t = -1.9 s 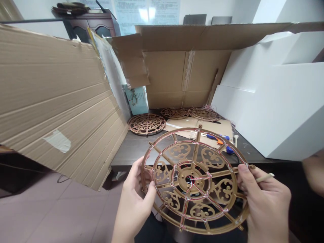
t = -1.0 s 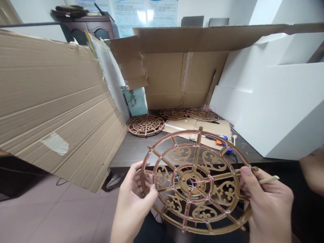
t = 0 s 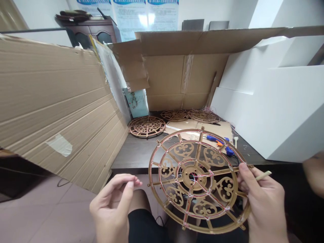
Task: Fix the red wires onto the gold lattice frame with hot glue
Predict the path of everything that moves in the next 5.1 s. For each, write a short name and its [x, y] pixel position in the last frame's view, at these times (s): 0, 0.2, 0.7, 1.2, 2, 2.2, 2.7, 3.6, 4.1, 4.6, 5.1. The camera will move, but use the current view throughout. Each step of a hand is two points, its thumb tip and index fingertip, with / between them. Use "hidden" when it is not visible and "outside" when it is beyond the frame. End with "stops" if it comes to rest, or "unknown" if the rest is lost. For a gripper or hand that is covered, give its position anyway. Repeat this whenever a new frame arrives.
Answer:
thin pale wooden stick: [261, 177] [261, 177] [263, 177] [259, 176] [258, 177] [258, 176] [258, 175] [270, 182] [276, 183] [290, 192] [288, 192]
left hand: [132, 180]/[132, 181] [135, 185]/[135, 189] [143, 186]/[144, 193] [148, 172]/[144, 168] [157, 176]/[148, 163] [156, 177]/[148, 164] [151, 177]/[147, 168] [155, 179]/[151, 170] [157, 179]/[152, 170] [156, 181]/[150, 172] [154, 181]/[150, 176]
right hand: [237, 165]/[238, 172] [236, 165]/[238, 171] [238, 167]/[239, 171] [237, 163]/[239, 173] [236, 163]/[236, 170] [236, 163]/[236, 170] [237, 162]/[237, 171] [243, 167]/[243, 172] [246, 169]/[246, 174] [257, 176]/[253, 177] [255, 177]/[254, 180]

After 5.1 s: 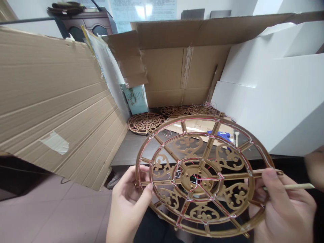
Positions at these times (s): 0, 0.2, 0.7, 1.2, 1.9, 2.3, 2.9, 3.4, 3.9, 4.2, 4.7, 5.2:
round gold lattice frame with red wires: [196, 178] [194, 178] [194, 182] [198, 173] [194, 173] [195, 173] [193, 168] [185, 170] [184, 173] [182, 174] [180, 174] [178, 175]
thin pale wooden stick: [293, 187] [298, 192] [313, 208] [280, 179] [268, 176] [277, 180] [286, 187] [283, 198] [279, 202] [279, 206] [277, 207] [273, 209]
left hand: [152, 178]/[149, 173] [153, 177]/[148, 171] [155, 177]/[147, 176] [159, 178]/[152, 163] [156, 177]/[151, 165] [156, 176]/[150, 163] [152, 169]/[140, 161] [144, 167]/[140, 165] [140, 169]/[137, 168] [138, 169]/[136, 168] stops
right hand: [258, 172]/[256, 175] [260, 174]/[257, 176] [274, 189]/[272, 186] [248, 161]/[247, 171] [242, 160]/[240, 168] [246, 161]/[245, 170] [252, 165]/[250, 173] [247, 173]/[249, 183] [249, 176]/[251, 185] [250, 180]/[253, 188] [249, 180]/[251, 190] [242, 181]/[250, 191]

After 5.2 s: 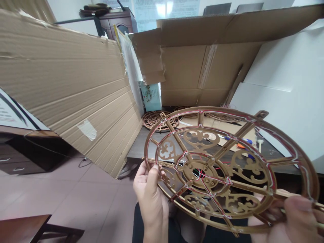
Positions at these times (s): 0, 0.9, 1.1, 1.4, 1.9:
round gold lattice frame with red wires: [200, 173] [208, 170] [209, 170] [203, 172] [202, 174]
thin pale wooden stick: [320, 226] [308, 204] [309, 202] [272, 173] [242, 186]
left hand: [160, 163]/[154, 159] [162, 164]/[158, 163] [163, 166]/[159, 164] [156, 160]/[162, 162] [165, 156]/[166, 161]
right hand: [279, 190]/[285, 202] [275, 176]/[273, 187] [275, 173]/[275, 184] [255, 162]/[245, 163] [256, 172]/[227, 188]

